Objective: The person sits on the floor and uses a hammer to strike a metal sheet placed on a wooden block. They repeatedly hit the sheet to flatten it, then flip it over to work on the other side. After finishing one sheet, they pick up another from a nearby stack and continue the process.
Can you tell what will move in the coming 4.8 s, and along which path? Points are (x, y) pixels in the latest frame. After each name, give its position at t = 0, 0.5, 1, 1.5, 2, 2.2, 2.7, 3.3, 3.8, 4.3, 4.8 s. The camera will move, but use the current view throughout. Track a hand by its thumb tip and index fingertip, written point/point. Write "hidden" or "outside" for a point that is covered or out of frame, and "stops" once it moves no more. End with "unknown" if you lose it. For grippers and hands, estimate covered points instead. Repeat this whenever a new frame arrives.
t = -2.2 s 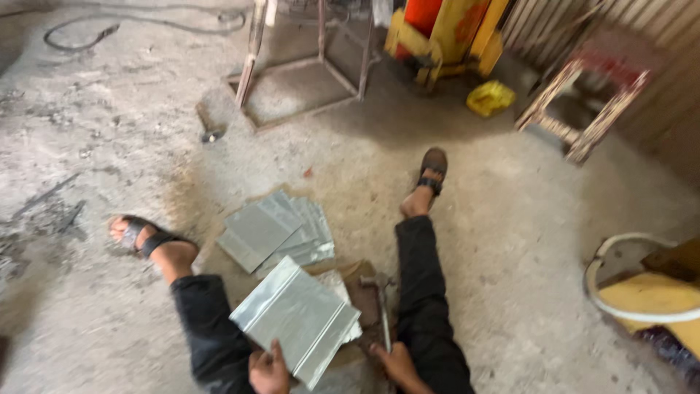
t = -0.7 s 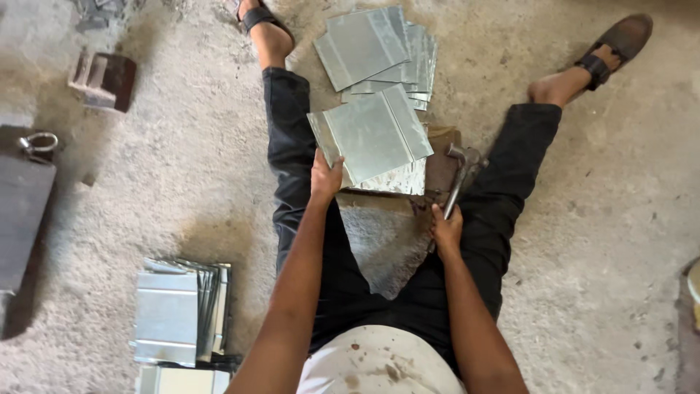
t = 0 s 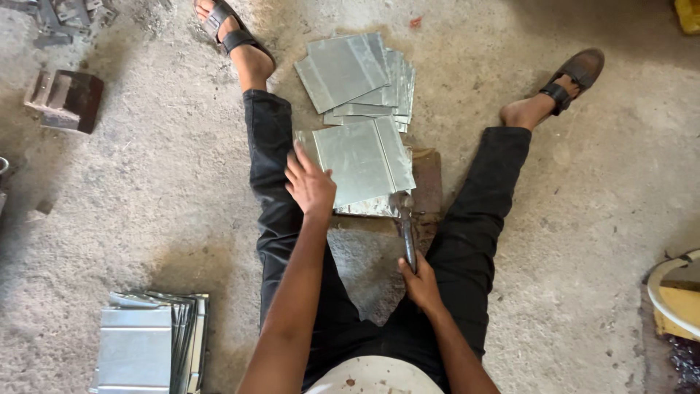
square galvanized metal sheet: (355, 162) (352, 158) (355, 156) (354, 157) (353, 156) (353, 160) (353, 158) (353, 156) (356, 160) (360, 179) (360, 175)
steel hammer: (407, 232) (415, 225) (451, 223) (654, 333) (552, 192) (653, 323) (585, 183) (428, 176) (409, 207) (604, 328) (606, 249)
left hand: (328, 173)/(294, 144) (365, 154)/(353, 130) (364, 156)/(355, 132) (364, 155)/(356, 132) (360, 157)/(354, 134) (362, 158)/(355, 135) (361, 157)/(355, 133) (360, 159)/(354, 134) (363, 166)/(358, 140) (366, 183)/(362, 158) (366, 180)/(355, 155)
right hand: (400, 260)/(404, 265) (421, 251)/(413, 264) (430, 246)/(425, 250) (600, 322)/(551, 278) (509, 238)/(499, 241) (606, 317)/(573, 264) (550, 232)/(516, 231) (448, 219)/(436, 234) (420, 224)/(420, 233) (528, 293)/(499, 256) (557, 266)/(520, 259)

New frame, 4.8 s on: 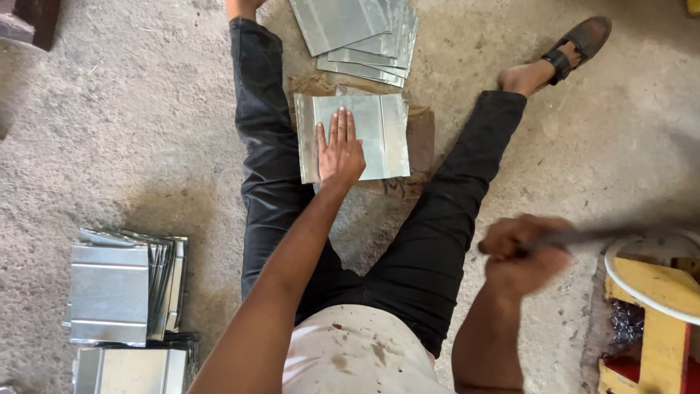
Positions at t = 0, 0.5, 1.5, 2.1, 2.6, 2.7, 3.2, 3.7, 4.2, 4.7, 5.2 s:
square galvanized metal sheet: (352, 137) (349, 137) (351, 142) (349, 146) (353, 144) (353, 142) (350, 143) (351, 145) stops
steel hammer: (602, 234) (433, 166) (590, 296) (608, 287) (534, 161) (629, 260) (434, 154) (412, 169) (602, 283) (543, 151) (422, 149)
right hand: (552, 247)/(513, 237) (442, 201)/(431, 216) (536, 273)/(512, 237) (564, 277)/(536, 233) (503, 205)/(488, 222) (589, 257)/(556, 242) (439, 196)/(427, 208) (419, 195)/(417, 195) (543, 265)/(527, 222) (518, 204)/(488, 194) (424, 176)/(418, 187)

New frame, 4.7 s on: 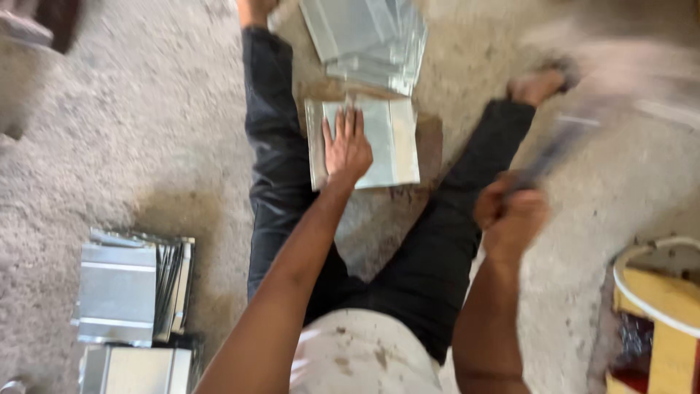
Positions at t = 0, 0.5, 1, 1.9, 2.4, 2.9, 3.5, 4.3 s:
steel hammer: (558, 146) (431, 141) (477, 178) (440, 137) (442, 165) (614, 235) (593, 147) (430, 161)
left hand: (362, 137)/(356, 107) (364, 131)/(357, 100) (365, 127)/(357, 96) (369, 138)/(362, 107) (370, 141)/(363, 110) (370, 139)/(362, 109) (369, 141)/(360, 110) (347, 139)/(350, 120)
right hand: (530, 200)/(498, 189) (432, 168)/(426, 180) (451, 195)/(447, 188) (448, 179)/(434, 189) (436, 185)/(431, 184) (551, 233)/(526, 197) (540, 177)/(508, 166) (435, 184)/(417, 194)

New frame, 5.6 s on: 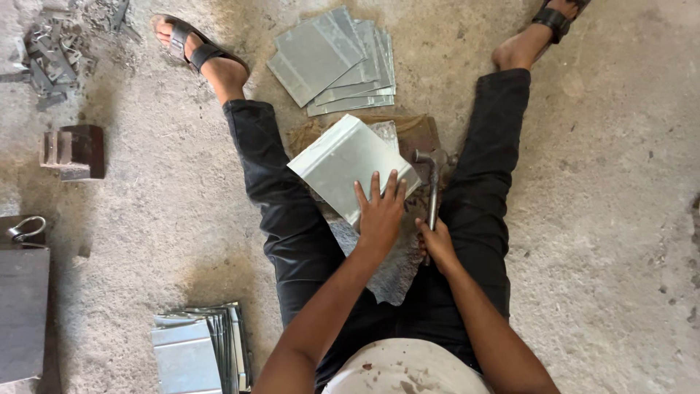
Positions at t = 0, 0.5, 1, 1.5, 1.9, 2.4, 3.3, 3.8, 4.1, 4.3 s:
square galvanized metal sheet: (353, 172) (361, 180) (329, 169) (343, 164) (345, 167) (351, 163) stops
steel hammer: (433, 202) (432, 198) (432, 197) (433, 202) (429, 196) (420, 216) (460, 207) (409, 225) (598, 306) (499, 255)
left hand: (399, 212)/(400, 178) (393, 158)/(386, 135) (342, 137)/(323, 122) (339, 130)/(321, 118) (345, 135)/(338, 114) (359, 123)/(353, 121) (362, 124)/(353, 108) (360, 123)/(351, 112) stops
right hand: (417, 220)/(422, 225) (433, 211)/(419, 224) (435, 211)/(424, 223) (432, 218)/(424, 229) (422, 223)/(423, 226) (419, 241)/(419, 254) (475, 252)/(453, 259) (420, 249)/(422, 261) (520, 279)/(498, 261) (429, 242)/(428, 240)

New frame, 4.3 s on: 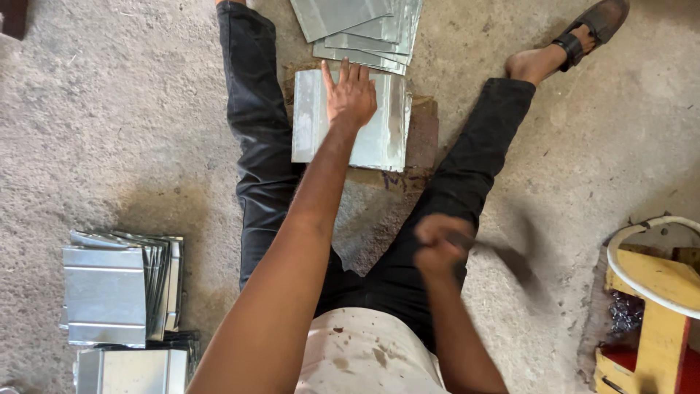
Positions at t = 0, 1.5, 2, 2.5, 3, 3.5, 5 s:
square galvanized metal sheet: (349, 119) (352, 117) (355, 122) (356, 128) stops
steel hammer: (490, 248) (444, 168) (468, 181) (622, 271) (545, 145) (438, 140) (420, 120)
left hand: (370, 81)/(361, 65) (373, 80)/(363, 52) (372, 86)/(359, 60) (373, 93)/(363, 77) (370, 93)/(361, 66) (368, 95)/(357, 64) (363, 101)/(349, 72)
right hand: (427, 222)/(421, 220) (448, 195)/(436, 208) (445, 205)/(439, 198) (601, 281)/(566, 235) (537, 205)/(501, 195) (452, 172)/(436, 186) (430, 144)/(427, 160)

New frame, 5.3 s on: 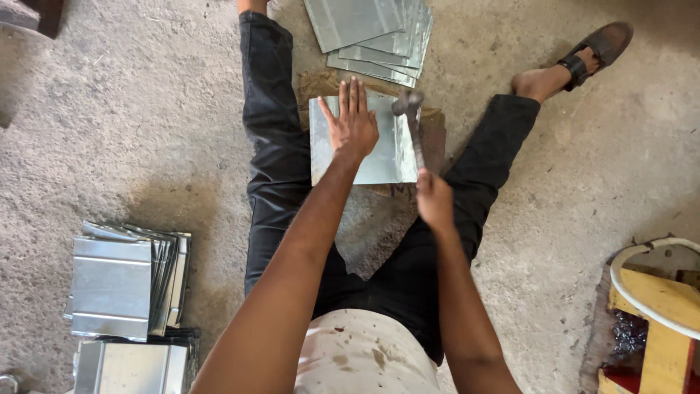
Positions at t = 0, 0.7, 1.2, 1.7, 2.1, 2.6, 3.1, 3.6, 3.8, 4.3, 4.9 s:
square galvanized metal sheet: (364, 139) (363, 141) (365, 134) (365, 134) (366, 133) (363, 132) (363, 130) (364, 130) (363, 128) stops
steel hammer: (417, 144) (423, 145) (439, 144) (463, 145) (466, 141) (426, 146) (451, 145) (485, 178) (554, 173) (479, 145) (423, 145)
left hand: (372, 111)/(360, 83) (370, 111)/(358, 83) (372, 104)/(361, 74) (372, 102)/(360, 73) (371, 102)/(359, 73) (371, 100)/(359, 72) (369, 98)/(358, 70) (367, 135)/(367, 109) (367, 135)/(365, 106) stops
right hand: (425, 170)/(421, 188) (438, 166)/(429, 180) (443, 176)/(434, 188) (445, 181)/(432, 191) (445, 173)/(433, 183) (435, 165)/(430, 178) (442, 179)/(432, 193) (479, 202)/(457, 198) (534, 201)/(501, 192) (465, 163)/(449, 171) (425, 159)/(424, 174)

